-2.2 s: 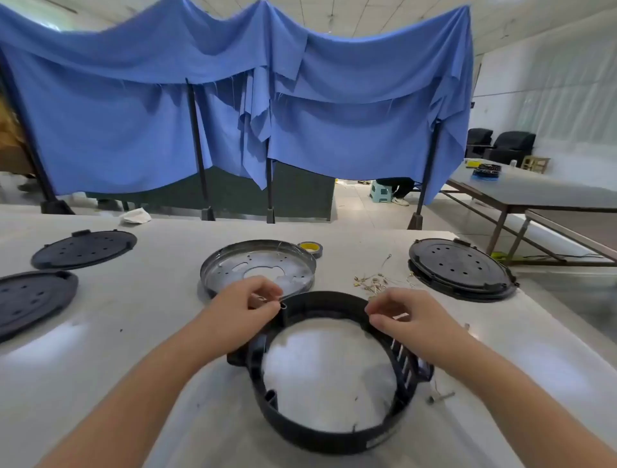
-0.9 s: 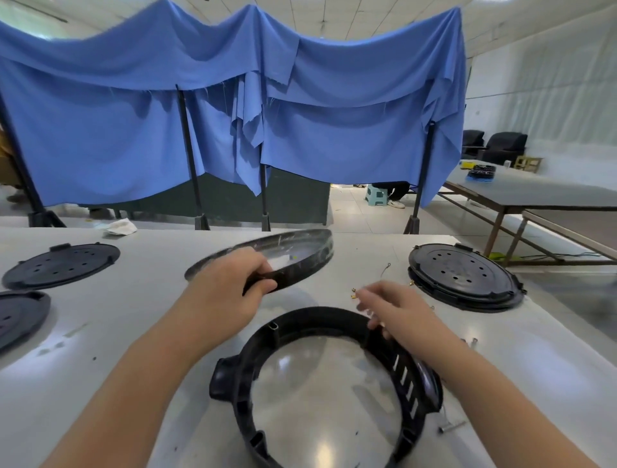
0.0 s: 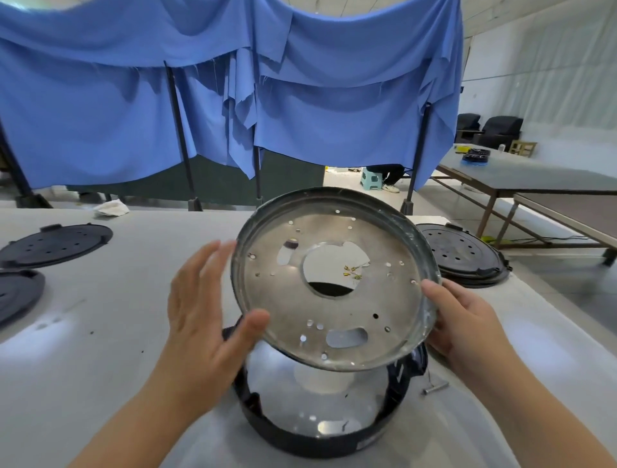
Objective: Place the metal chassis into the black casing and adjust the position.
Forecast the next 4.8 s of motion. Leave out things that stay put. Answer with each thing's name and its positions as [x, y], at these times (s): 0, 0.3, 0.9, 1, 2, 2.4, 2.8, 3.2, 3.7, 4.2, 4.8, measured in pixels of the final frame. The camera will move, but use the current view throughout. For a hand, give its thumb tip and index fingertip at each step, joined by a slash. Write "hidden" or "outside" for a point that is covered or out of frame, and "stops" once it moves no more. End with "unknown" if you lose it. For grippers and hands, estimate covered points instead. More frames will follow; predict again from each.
round perforated metal chassis: [335, 278] [336, 287] [330, 289] [328, 287] [326, 284] [321, 304] [319, 322] [319, 330] [319, 332] [316, 331] [305, 308]
black ring-shaped plastic casing: [323, 381] [323, 381] [316, 373] [316, 368] [319, 380] [319, 380] [319, 380] [319, 380] [319, 380] [316, 372] [313, 355]
left hand: [262, 306]/[238, 240] [226, 302]/[232, 307] [229, 324]/[225, 347] [228, 321]/[225, 343] [243, 304]/[253, 305] [233, 287]/[238, 285] [229, 303]/[236, 306] [225, 319]/[242, 308] [229, 301]/[230, 290] [346, 442]/[330, 401] [329, 403]/[310, 354]
right hand: [417, 285]/[401, 285] [414, 292]/[400, 290] [404, 289]/[392, 290] [401, 286]/[390, 287] [408, 301]/[398, 300] [407, 298]/[404, 329] [399, 307]/[421, 341] [398, 320]/[423, 346] [401, 310]/[423, 346] [408, 324]/[409, 324] [400, 308]/[391, 281]

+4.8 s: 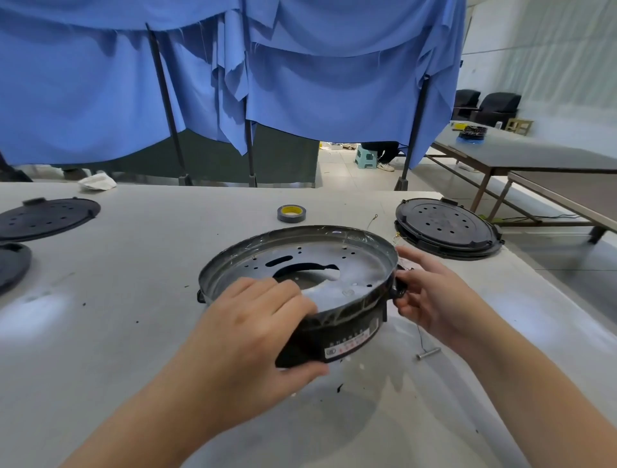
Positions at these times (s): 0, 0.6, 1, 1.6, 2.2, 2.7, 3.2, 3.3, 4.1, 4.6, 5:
round perforated metal chassis: [301, 276] [322, 231] [299, 189] [298, 220] [302, 221] [304, 223] [324, 206] [326, 222] [299, 278] [303, 284] [304, 283]
black ring-shaped plastic casing: [308, 323] [317, 272] [299, 237] [299, 239] [304, 238] [305, 240] [323, 243] [324, 260] [308, 331] [314, 343] [308, 331]
left hand: [325, 367]/[305, 321] [303, 321]/[296, 252] [294, 260]/[286, 183] [300, 234]/[298, 169] [302, 220]/[302, 160] [293, 220]/[294, 164] [307, 284]/[311, 214] [304, 300]/[307, 231] [289, 368]/[304, 320] [329, 368]/[302, 354] [358, 361]/[317, 335]
right hand: [395, 278]/[387, 251] [385, 212]/[378, 211] [380, 162]/[379, 175] [383, 167]/[377, 174] [387, 165]/[379, 170] [399, 170]/[385, 168] [386, 203]/[383, 211] [384, 218]/[388, 223] [379, 297]/[385, 292] [383, 301]/[388, 297] [411, 361]/[411, 340]

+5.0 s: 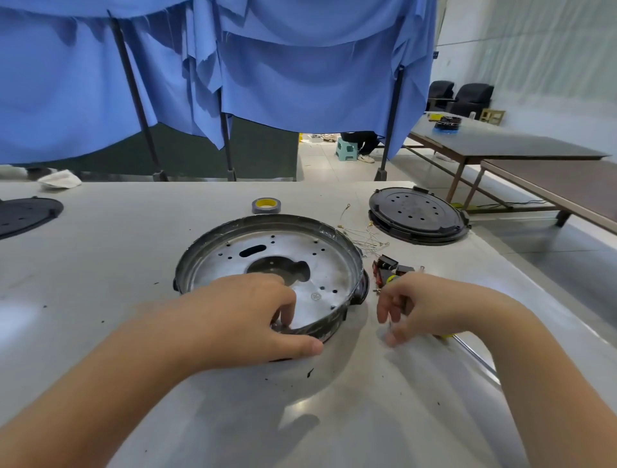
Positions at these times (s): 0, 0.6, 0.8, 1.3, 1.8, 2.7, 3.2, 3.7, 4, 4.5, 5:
round perforated metal chassis: [270, 273] [268, 269] [267, 265] [263, 263] [264, 269] [268, 259] [269, 258] [267, 263] [267, 264] [267, 268] [267, 275]
long silver screw: hidden hidden hidden [321, 277] [321, 294] hidden hidden [326, 307] [326, 309] hidden hidden
left hand: [323, 346]/[285, 324] [319, 340]/[314, 320] [307, 320]/[303, 317] [293, 323]/[287, 323] [304, 323]/[296, 326] [298, 297]/[301, 306] [302, 294]/[308, 302] [304, 303]/[309, 309] [304, 303]/[311, 311] [306, 312]/[312, 318] [307, 334]/[304, 329]
right hand: [380, 344]/[381, 323] [371, 311]/[368, 305] [368, 255]/[360, 249] [323, 268]/[320, 266] [321, 288]/[319, 287] [309, 274]/[314, 275] [330, 271]/[323, 281] [332, 279]/[325, 288] [331, 281]/[326, 288] [330, 289]/[327, 294] [327, 304]/[323, 307]

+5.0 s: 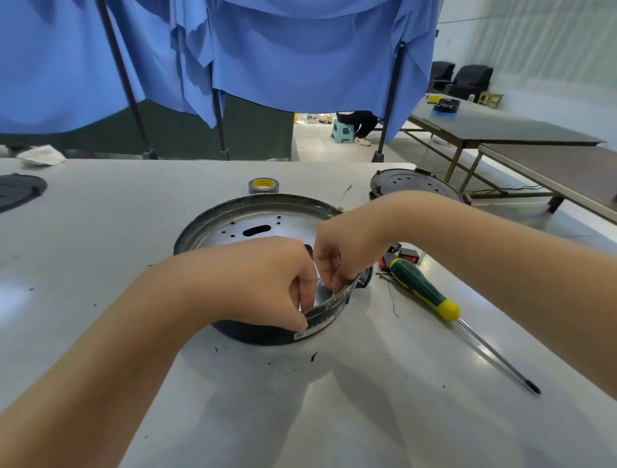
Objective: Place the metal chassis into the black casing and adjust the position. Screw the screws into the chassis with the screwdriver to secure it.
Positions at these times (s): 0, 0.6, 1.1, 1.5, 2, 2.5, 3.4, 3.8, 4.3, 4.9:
green and yellow screwdriver: [448, 311] [448, 311] [448, 311] [446, 313] [438, 284] [372, 186] [359, 186] [355, 192] [351, 195] [358, 198]
left hand: [312, 317]/[309, 311] [328, 323]/[307, 315] [337, 286]/[336, 282] [338, 286]/[340, 289] [337, 284]/[338, 289] [340, 284]/[339, 289] [342, 289]/[339, 288] [341, 290]/[342, 290] [333, 294]/[339, 293] [336, 292]/[338, 293]
right hand: [332, 286]/[328, 289] [323, 262]/[325, 263] [385, 232]/[393, 232] [385, 286]/[405, 266] [386, 236]/[394, 233] [370, 110]/[366, 116] [376, 115]/[364, 113] [369, 122]/[358, 116] [364, 125]/[353, 119] [336, 139]/[365, 116]

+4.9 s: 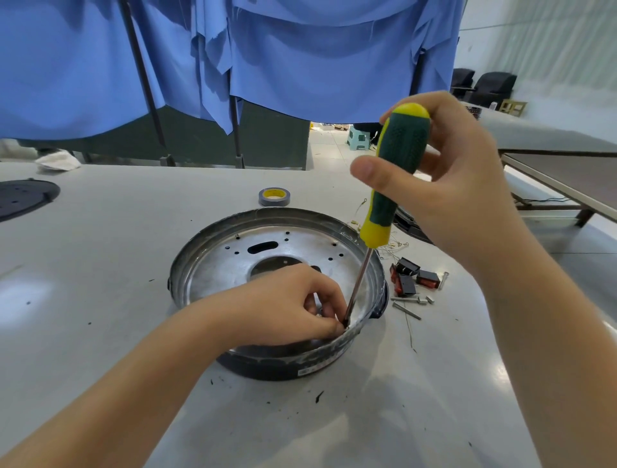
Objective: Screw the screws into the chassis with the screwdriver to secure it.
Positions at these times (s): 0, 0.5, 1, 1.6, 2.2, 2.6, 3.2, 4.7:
green and yellow screwdriver: [375, 232] [370, 228] [378, 227] [364, 230] [355, 230] [360, 232] stops
left hand: [346, 323]/[348, 326] [345, 324]/[348, 327] [371, 279]/[370, 265] [371, 277]/[377, 268] [356, 268]/[370, 268] [370, 275]/[372, 274] [357, 273]/[374, 271] [365, 277]/[371, 275]
right hand: [350, 156]/[384, 130] [377, 161]/[356, 132] [324, 173]/[367, 166] [362, 219]/[345, 178] [358, 217]/[334, 171] [332, 223]/[343, 184] [367, 219]/[348, 171] [372, 205]/[343, 163]

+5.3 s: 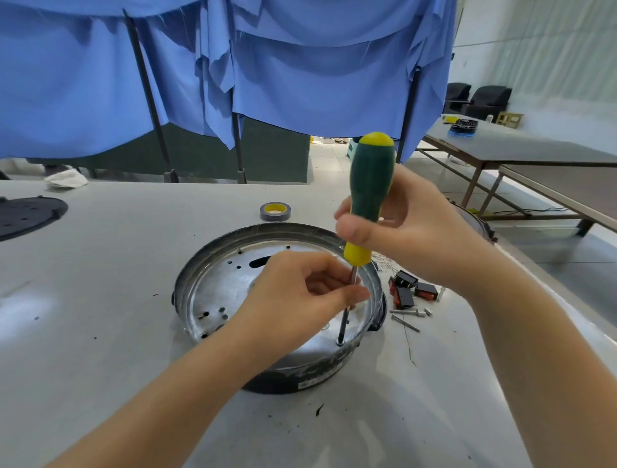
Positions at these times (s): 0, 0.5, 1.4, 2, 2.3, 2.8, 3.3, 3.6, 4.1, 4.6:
left hand: [367, 292]/[367, 279] [363, 290]/[374, 286] [361, 283]/[371, 283] [353, 284]/[361, 288] [346, 278]/[365, 274] [350, 278]/[359, 286] [362, 294]/[358, 293] [346, 346]/[346, 325] [339, 345]/[351, 314] [338, 343]/[350, 314]
right hand: [325, 224]/[340, 194] [356, 243]/[349, 211] [344, 241]/[340, 206] [352, 238]/[334, 196] [313, 232]/[349, 202] [349, 227]/[331, 190] [347, 234]/[333, 191] [347, 240]/[328, 192] [327, 213]/[341, 169] [355, 155]/[354, 143]

